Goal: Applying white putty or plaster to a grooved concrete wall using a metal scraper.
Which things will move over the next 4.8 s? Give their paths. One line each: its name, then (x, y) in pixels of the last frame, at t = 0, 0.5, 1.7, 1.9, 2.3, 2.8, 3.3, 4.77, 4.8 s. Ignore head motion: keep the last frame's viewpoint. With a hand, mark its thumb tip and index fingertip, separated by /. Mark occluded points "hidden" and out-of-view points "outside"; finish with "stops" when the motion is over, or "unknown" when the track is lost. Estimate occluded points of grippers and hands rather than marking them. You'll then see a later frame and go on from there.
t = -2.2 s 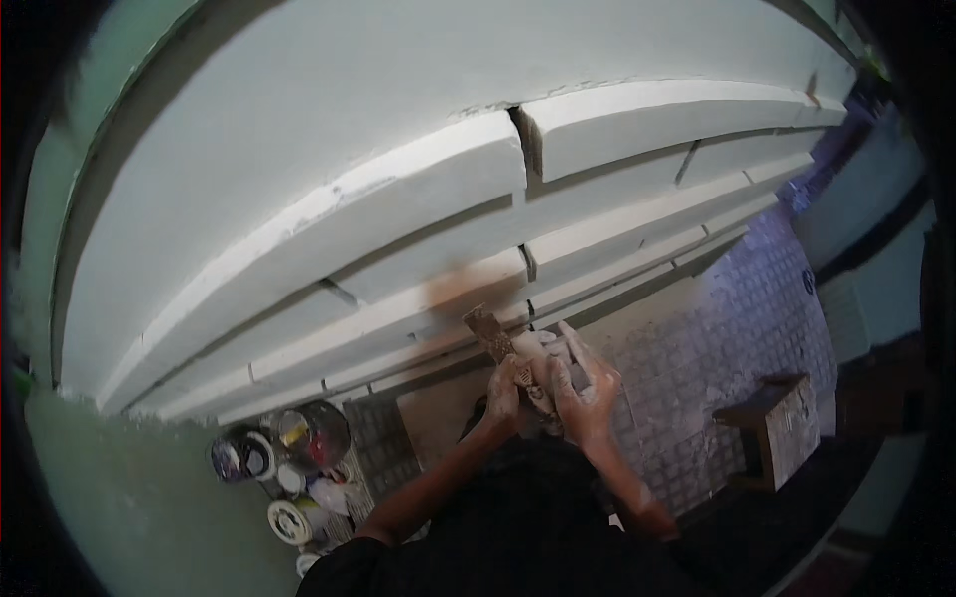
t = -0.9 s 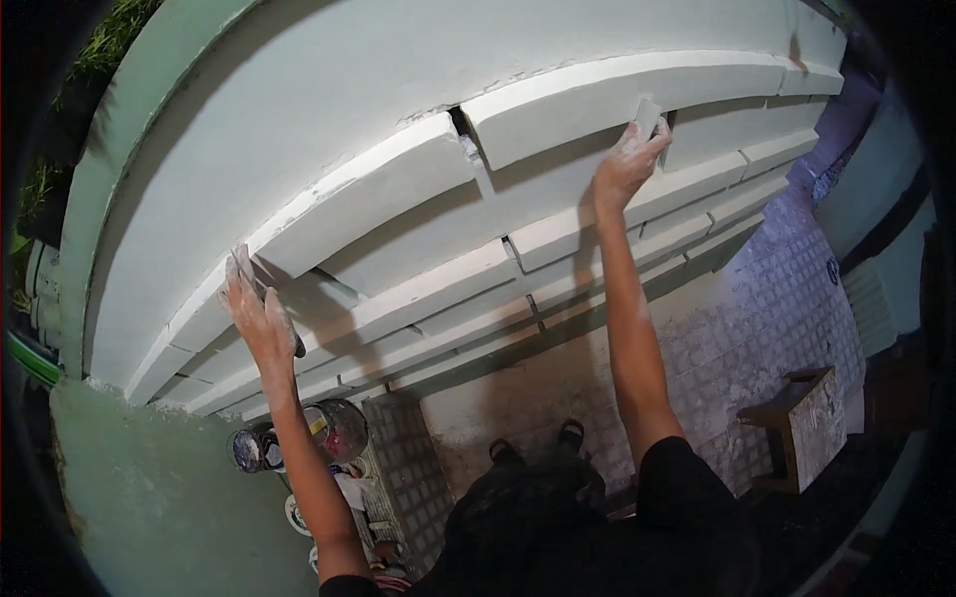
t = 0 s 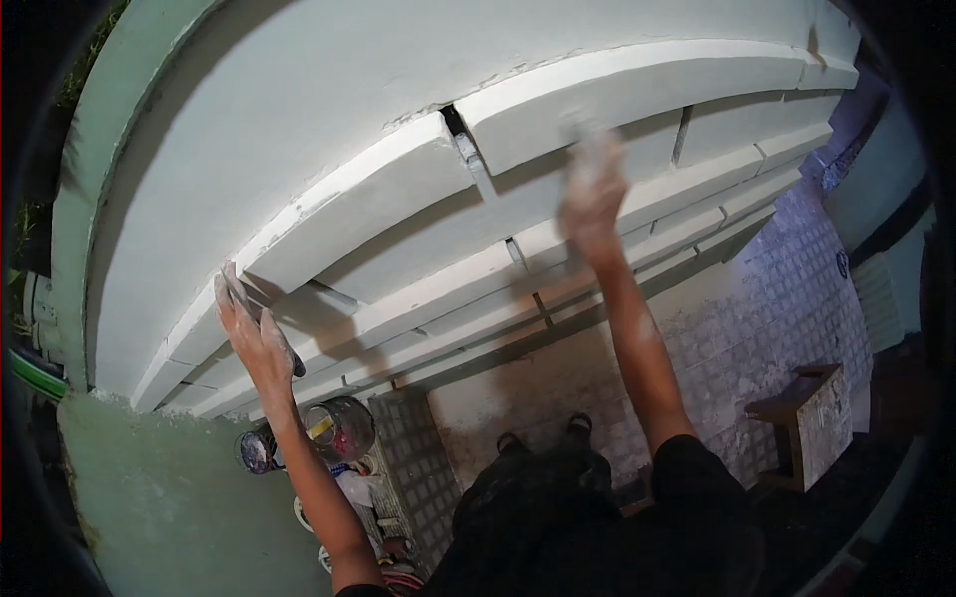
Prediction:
metal scraper with black handle: (278, 322) (279, 320) (284, 316) (285, 315) (283, 318) (282, 315) (287, 311) (657, 171) (662, 166)
folded white sandpaper: (589, 146) (526, 158) (592, 113) (516, 164) (508, 173) (589, 146) (526, 175) (620, 287) (622, 281)
right hand: (567, 150)/(594, 123) (523, 172)/(537, 147) (588, 129)/(599, 121) (541, 162)/(545, 144) (538, 172)/(542, 169) (565, 160)/(576, 151) (514, 173)/(521, 171) (690, 189)/(670, 162) (694, 177)/(674, 147)

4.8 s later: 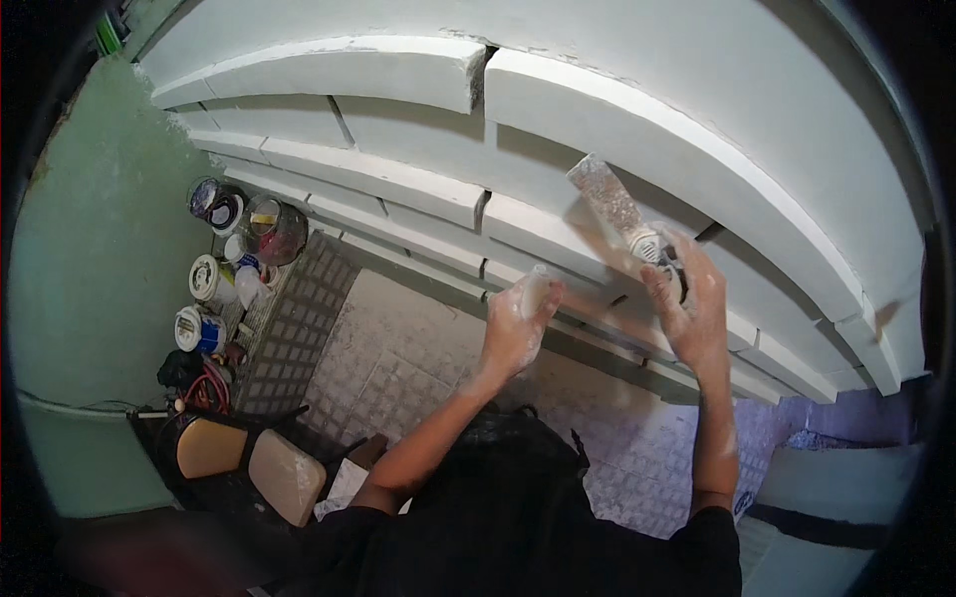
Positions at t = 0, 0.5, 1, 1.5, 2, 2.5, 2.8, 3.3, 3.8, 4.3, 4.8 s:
metal scraper with black handle: (633, 233) (671, 193) (651, 184) (603, 162) (531, 132) (647, 199) (687, 203) (654, 177) (578, 141) (607, 193) (686, 224)
folded white sandpaper: (530, 294) (638, 250) (649, 234) (595, 205) (534, 173) (632, 243) (671, 248) (622, 214) (567, 180) (590, 236) (664, 269)
left hand: (561, 294)/(554, 286) (636, 244)/(619, 168) (625, 234)/(612, 159) (584, 210)/(562, 136) (536, 182)/(497, 113) (618, 240)/(601, 165) (654, 249)/(647, 170) unknown
right hand: (653, 267)/(659, 229) (702, 237)/(689, 185) (694, 240)/(662, 177) (644, 207)/(609, 151) (576, 192)/(541, 124) (677, 240)/(657, 187) (713, 248)/(700, 194) (685, 221)/(663, 165) (615, 186)/(583, 124) (643, 231)/(616, 179) (708, 265)/(697, 223)

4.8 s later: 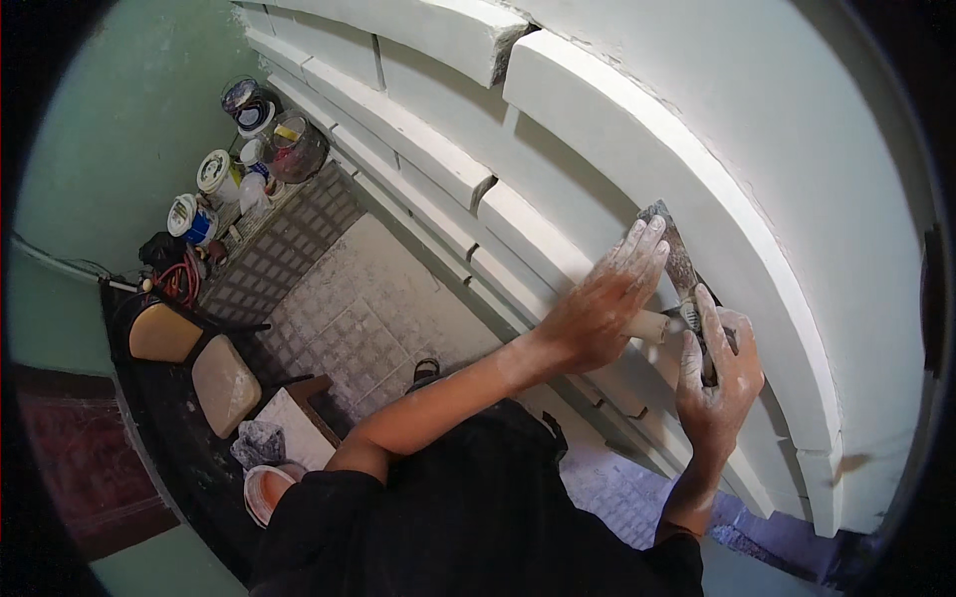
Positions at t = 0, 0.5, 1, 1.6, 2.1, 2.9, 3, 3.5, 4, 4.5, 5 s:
metal scraper with black handle: (686, 288) (653, 239) (593, 184) (596, 221) (640, 243) (537, 155) (529, 178) (591, 207) (548, 294) (539, 294) (561, 263)
folded white sandpaper: (645, 325) (617, 277) (565, 224) (563, 265) (604, 281) (519, 188) (491, 194) (429, 167) (440, 53) (466, 81) (422, 125)
left hand: (625, 312)/(659, 247) (608, 272)/(622, 196) (548, 225)/(566, 150) (555, 259)/(572, 191) (587, 282)/(612, 205) (515, 200)/(528, 143) (493, 199)/(501, 152) (423, 167)/(436, 162) (445, 52)/(452, 61) (439, 70)/(444, 89) (408, 104)/(433, 106)
right hand: (694, 340)/(698, 292) (670, 298)/(662, 239) (616, 243)/(605, 179) (601, 284)/(604, 234) (650, 299)/(648, 249) (552, 213)/(543, 161) (545, 222)/(539, 172) (581, 250)/(620, 204) (528, 326)/(569, 298) (532, 325)/(561, 291) (538, 301)/(572, 269)

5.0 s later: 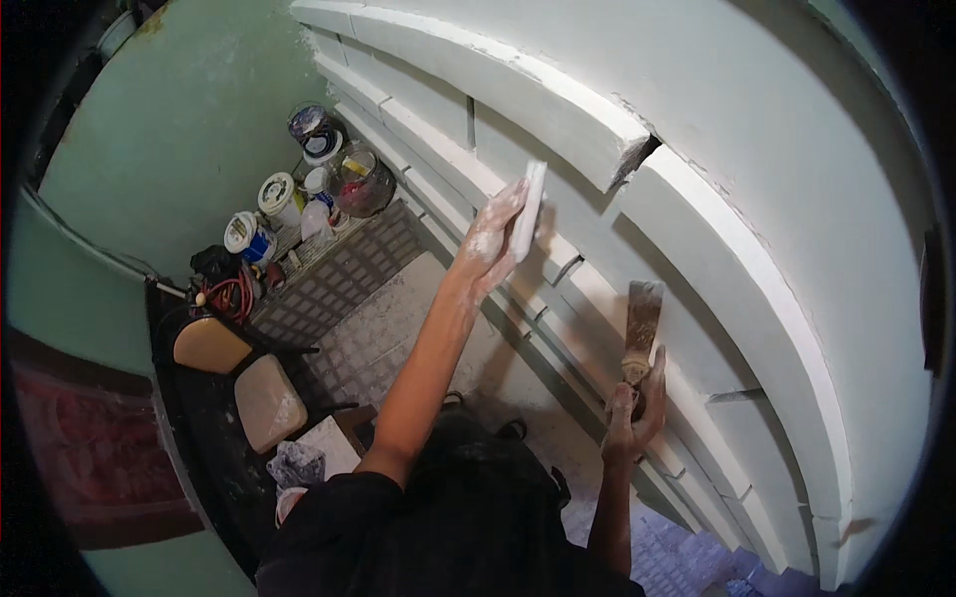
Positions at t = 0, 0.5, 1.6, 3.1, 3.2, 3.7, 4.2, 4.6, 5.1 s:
metal scraper with black handle: (638, 351) (536, 299) (579, 353) (587, 381) (592, 386) (610, 388) (616, 396) (611, 376) (653, 256)
folded white sandpaper: (527, 210) (497, 318) (515, 113) (631, 218) (571, 172) (528, 120) (515, 92) (542, 198) (563, 246)
left hand: (515, 187)/(537, 191) (499, 315)/(497, 313) (533, 98)/(522, 104) (630, 220)/(636, 212) (577, 168)/(579, 169) (538, 122)/(538, 132) (529, 95)/(527, 114) (537, 182)/(549, 196) (560, 246)/(573, 217)
right hand: (615, 385)/(646, 356) (498, 326)/(518, 317) (549, 359)/(553, 356) (553, 390)/(558, 392) (561, 393)/(564, 396) (568, 400)/(576, 406) (579, 406)/(584, 416) (583, 390)/(598, 382) (659, 307)/(675, 252)

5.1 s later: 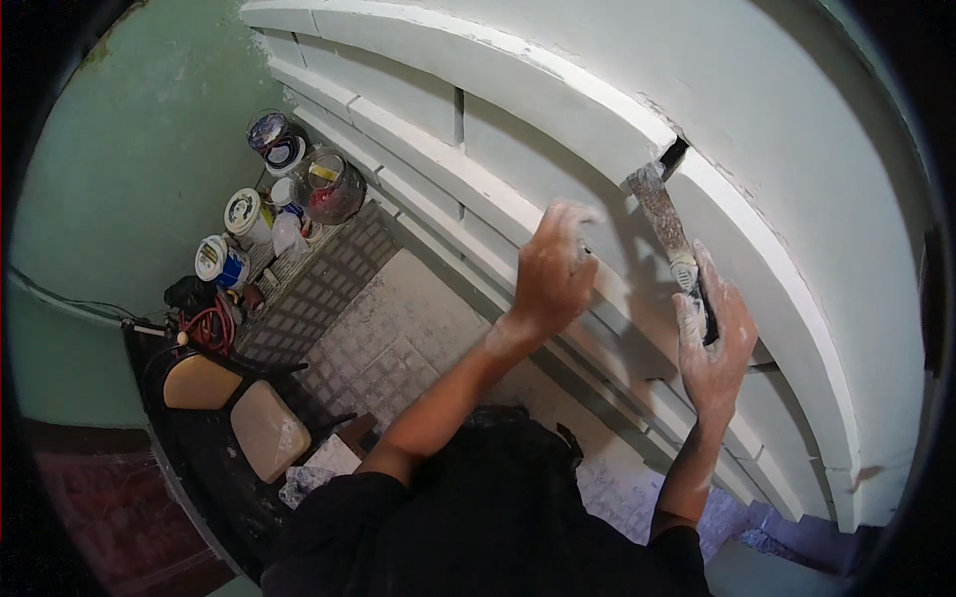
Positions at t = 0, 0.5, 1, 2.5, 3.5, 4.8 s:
metal scraper with black handle: (677, 252) (685, 240) (669, 215) (668, 243) (598, 173) (637, 223)
left hand: (577, 246)/(590, 215) (621, 264)/(648, 192) (608, 242)/(629, 169) (621, 269)/(629, 192) (550, 202)/(557, 127) (584, 247)/(597, 178)
right hand: (684, 302)/(699, 248) (694, 286)/(706, 234) (682, 263)/(688, 208) (684, 289)/(689, 243) (618, 212)/(614, 164) (657, 263)/(656, 223)

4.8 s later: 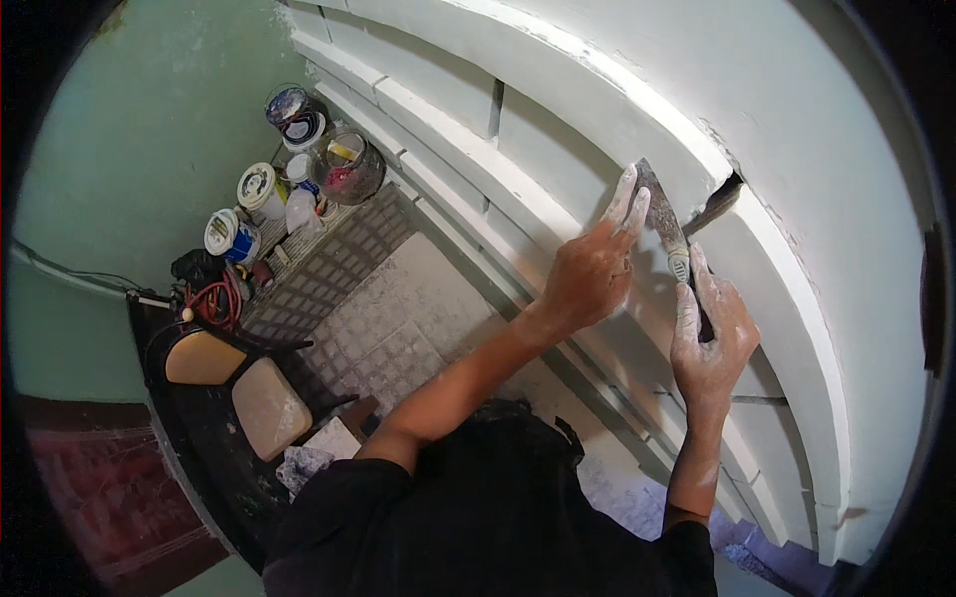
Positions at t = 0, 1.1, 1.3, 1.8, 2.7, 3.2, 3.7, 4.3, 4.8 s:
metal scraper with black handle: (675, 249) (691, 263) (690, 251) (602, 158) (710, 244) (689, 209) (655, 193) (691, 217) (650, 185)
left hand: (614, 261)/(638, 194) (632, 273)/(649, 201) (635, 263)/(655, 189) (565, 185)/(563, 110) (646, 250)/(670, 171) (621, 223)/(635, 143) (592, 197)/(608, 122) (622, 228)/(642, 155) (587, 205)/(605, 125)
right hand: (690, 292)/(695, 252) (699, 310)/(707, 268) (701, 298)/(710, 255) (622, 200)/(623, 158) (722, 296)/(732, 248) (709, 258)/(713, 215) (672, 241)/(677, 195) (707, 269)/(712, 225) (669, 238)/(673, 189)

